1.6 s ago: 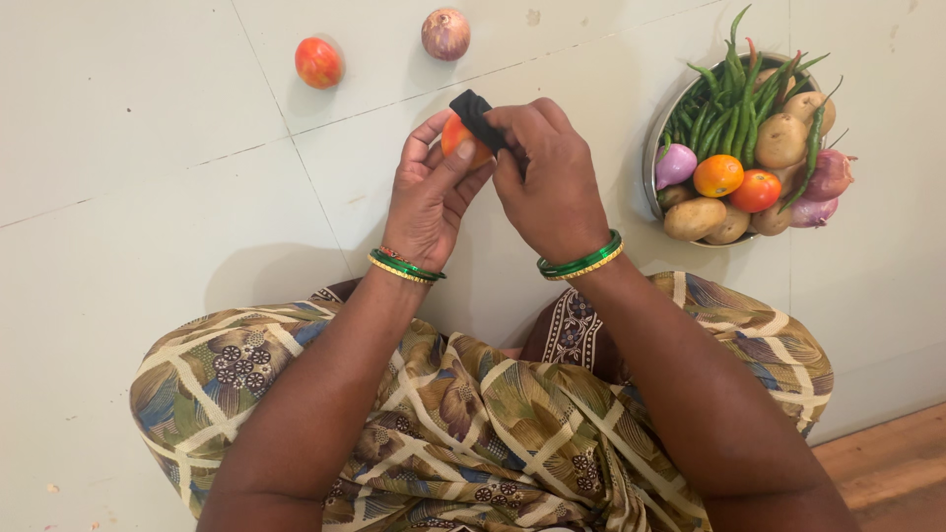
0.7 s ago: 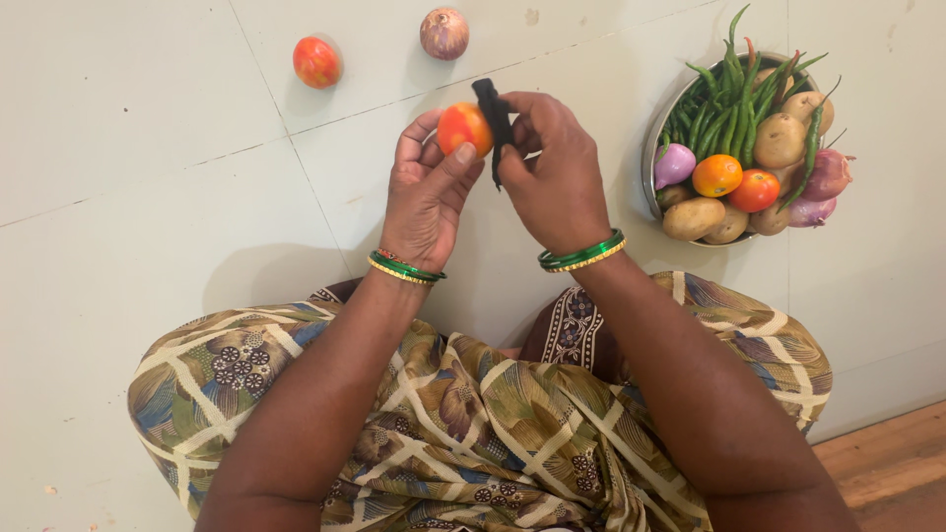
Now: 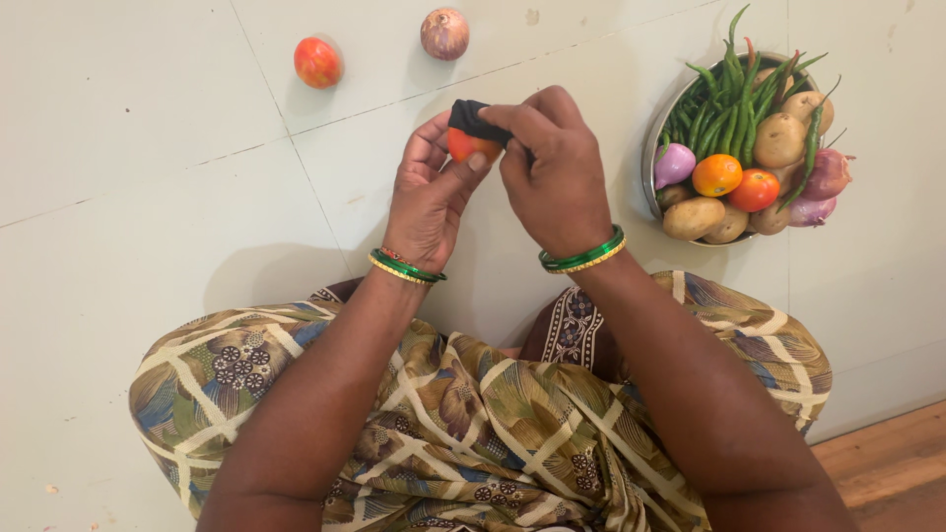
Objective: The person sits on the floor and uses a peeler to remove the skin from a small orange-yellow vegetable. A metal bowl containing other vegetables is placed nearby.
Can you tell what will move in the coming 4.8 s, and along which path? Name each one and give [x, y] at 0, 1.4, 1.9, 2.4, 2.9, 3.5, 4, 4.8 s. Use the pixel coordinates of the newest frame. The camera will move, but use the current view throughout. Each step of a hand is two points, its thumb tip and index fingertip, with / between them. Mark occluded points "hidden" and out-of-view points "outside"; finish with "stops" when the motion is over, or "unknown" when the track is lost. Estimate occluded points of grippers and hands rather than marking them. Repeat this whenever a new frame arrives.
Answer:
orange-yellow tomato: [473, 143] [478, 147] [465, 142] [453, 131] [456, 132] [455, 133] [468, 141] [453, 132]
left hand: [478, 159]/[456, 115] [461, 147]/[466, 111] [446, 135]/[452, 108] [429, 128]/[441, 102] [430, 130]/[442, 104] [428, 129]/[442, 105] [443, 137]/[455, 113] [427, 130]/[439, 102]

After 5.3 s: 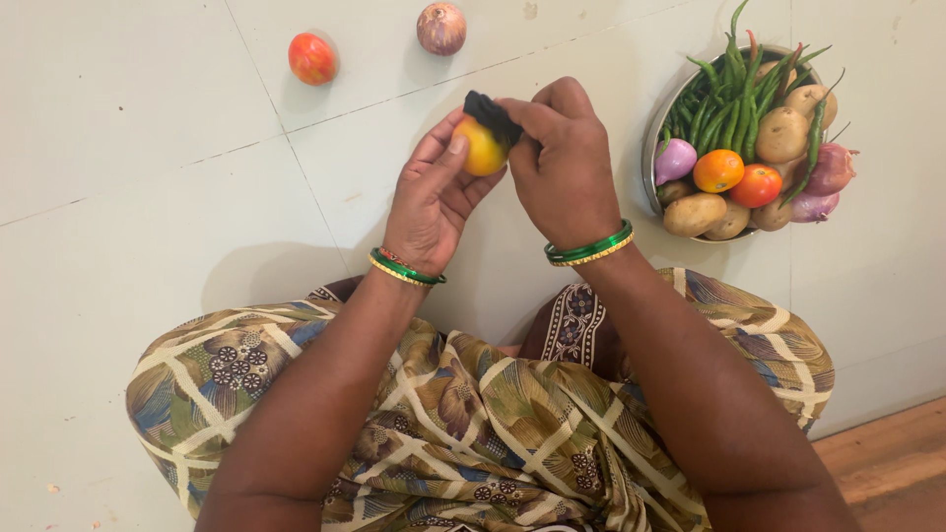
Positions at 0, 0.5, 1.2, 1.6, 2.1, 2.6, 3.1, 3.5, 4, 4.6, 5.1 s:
orange-yellow tomato: [479, 145] [471, 148] [464, 132] [459, 130] [483, 148] [468, 139] [471, 143] [460, 132] [463, 135] [474, 141] [465, 135]
small black cloth-like peeler: [491, 117] [473, 128] [471, 128] [484, 121] [493, 117] [487, 127] [498, 119] [484, 133] [484, 143] [507, 118] [470, 145]
left hand: [455, 138]/[471, 111] [445, 133]/[455, 104] [436, 126]/[449, 97] [431, 127]/[445, 97] [459, 139]/[474, 109] [438, 134]/[453, 113] [444, 134]/[460, 116] [430, 127]/[448, 109] [435, 128]/[452, 110] [444, 134]/[465, 111] [463, 147]/[457, 112]
right hand: [527, 136]/[499, 100] [513, 149]/[484, 115] [513, 149]/[481, 115] [522, 145]/[492, 110] [531, 139]/[500, 100] [525, 140]/[495, 107] [502, 132]/[505, 107] [508, 139]/[486, 120] [506, 146]/[484, 126] [519, 131]/[504, 93] [507, 151]/[472, 124]

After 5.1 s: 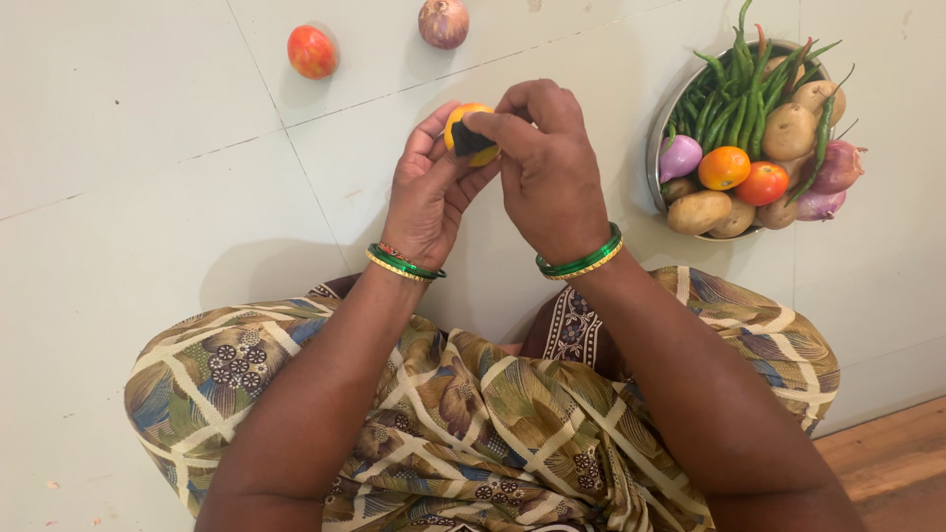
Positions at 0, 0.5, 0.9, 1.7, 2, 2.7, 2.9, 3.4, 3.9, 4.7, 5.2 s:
orange-yellow tomato: [467, 130] [495, 150] [460, 125] [462, 125] [482, 140] [477, 135] [483, 137] [484, 143] [478, 136] [501, 150] [498, 136]
small black cloth-like peeler: [471, 140] [510, 118] [481, 150] [484, 138] [506, 128] [492, 137] [520, 110] [486, 141] [484, 140] [506, 116] [503, 123]
left hand: [464, 142]/[458, 107] [491, 164]/[489, 122] [452, 138]/[456, 105] [463, 140]/[462, 109] [484, 152]/[480, 102] [480, 150]/[476, 100] [482, 150]/[478, 99] [481, 149]/[482, 108] [478, 148]/[474, 106] [496, 160]/[498, 121] [490, 146]/[492, 106]
right hand: [509, 146]/[474, 119] [539, 126]/[505, 94] [518, 146]/[494, 128] [522, 139]/[498, 120] [536, 128]/[512, 109] [524, 123]/[497, 115] [537, 118]/[517, 93] [515, 127]/[487, 120] [519, 132]/[484, 118] [539, 122]/[512, 97] [536, 122]/[508, 101]

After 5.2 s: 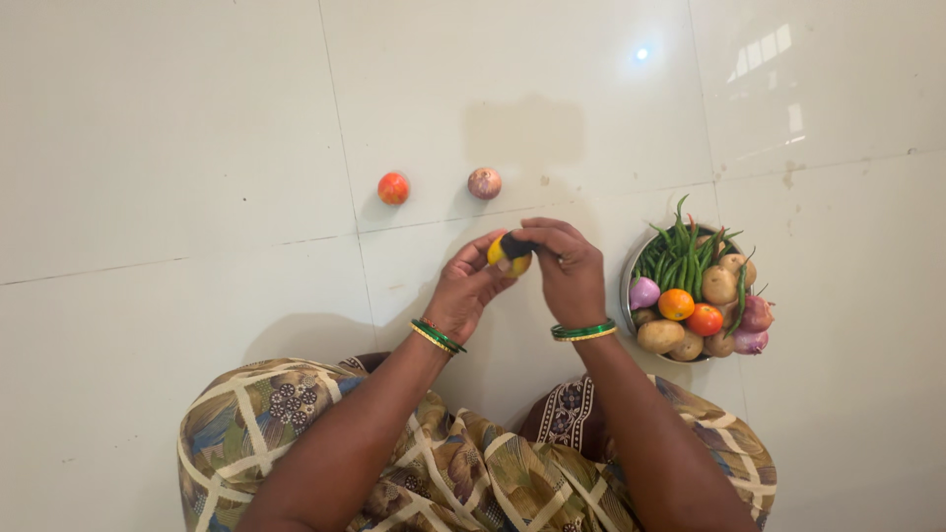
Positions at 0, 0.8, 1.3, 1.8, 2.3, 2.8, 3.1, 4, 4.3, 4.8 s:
orange-yellow tomato: [508, 256] [499, 238] [525, 249] [518, 247] [509, 242] [518, 254] [524, 253] [510, 244] [518, 245] [504, 241]
small black cloth-like peeler: [516, 245] [507, 259] [544, 223] [531, 227] [507, 250] [515, 244] [536, 230] [518, 240] [541, 232] [518, 245]
left hand: [503, 262]/[504, 235] [494, 243]/[498, 226] [516, 256]/[523, 229] [509, 254]/[514, 225] [502, 249]/[509, 226] [508, 253]/[515, 225] [517, 263]/[520, 228] [506, 252]/[509, 220] [514, 261]/[514, 220] [504, 251]/[506, 219]
right hand: [539, 246]/[521, 231] [533, 259]/[514, 244] [552, 230]/[541, 210] [549, 234]/[538, 216] [534, 250]/[518, 239] [542, 247]/[528, 234] [556, 233]/[545, 222] [544, 245]/[531, 230] [550, 234]/[547, 220] [541, 244]/[530, 233]

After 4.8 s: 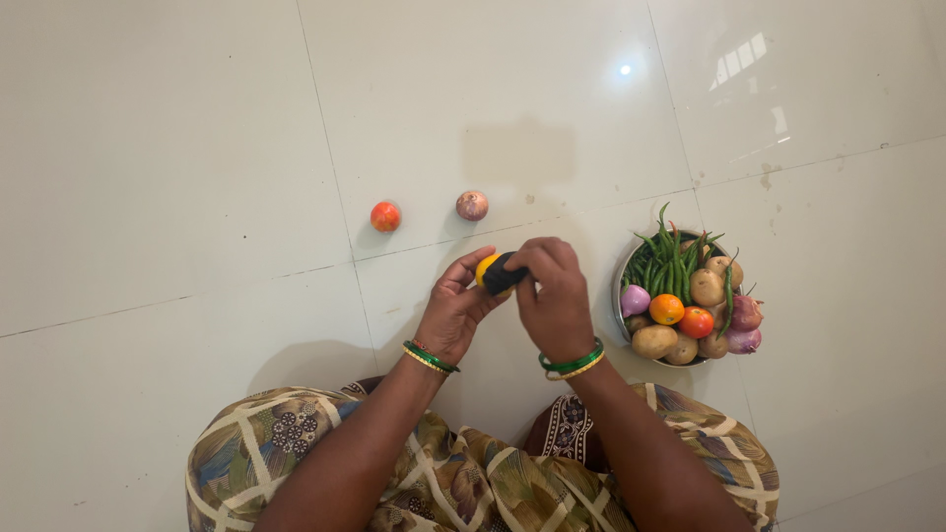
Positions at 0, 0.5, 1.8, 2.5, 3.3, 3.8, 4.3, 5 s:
small black cloth-like peeler: [504, 273] [495, 275] [502, 270] [500, 268] [489, 271] [516, 253] [501, 261] [509, 257]

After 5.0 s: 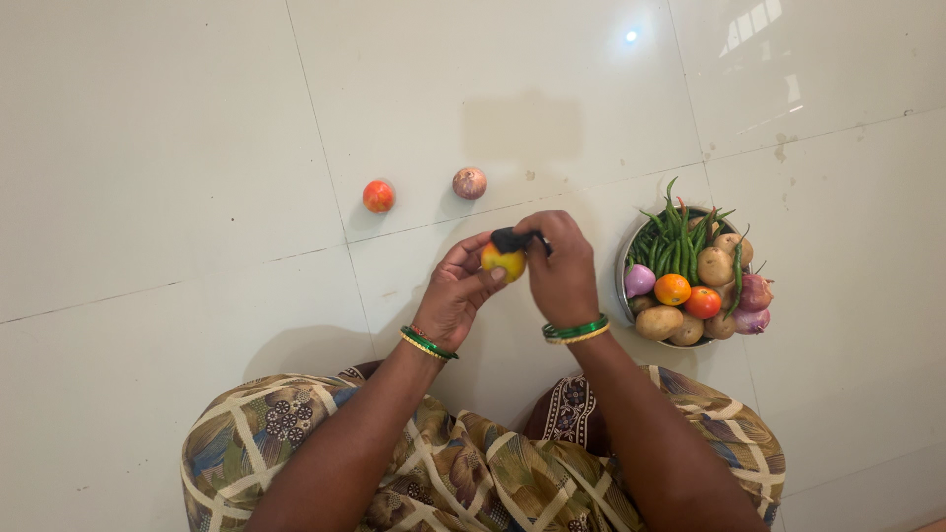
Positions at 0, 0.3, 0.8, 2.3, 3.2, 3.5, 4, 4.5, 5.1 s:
orange-yellow tomato: [503, 260] [490, 251] [500, 261] [494, 261] [478, 249] [493, 265] [476, 245] [496, 259] [502, 270]
small black cloth-like peeler: [511, 239] [511, 240] [517, 242] [514, 238] [503, 239] [490, 253] [504, 241] [516, 237] [503, 245]
left hand: [498, 271]/[494, 238] [488, 256]/[483, 233] [496, 273]/[493, 239] [488, 269]/[488, 236] [471, 255]/[470, 230] [495, 275]/[495, 244] [470, 251]/[466, 231] [490, 269]/[490, 240] [500, 276]/[501, 247]
right hand: [535, 244]/[525, 231] [534, 242]/[524, 231] [536, 242]/[525, 231] [526, 249]/[524, 235] [517, 257]/[514, 238] [517, 256]/[504, 243] [518, 256]/[511, 237] [532, 249]/[523, 230] [532, 254]/[512, 237]

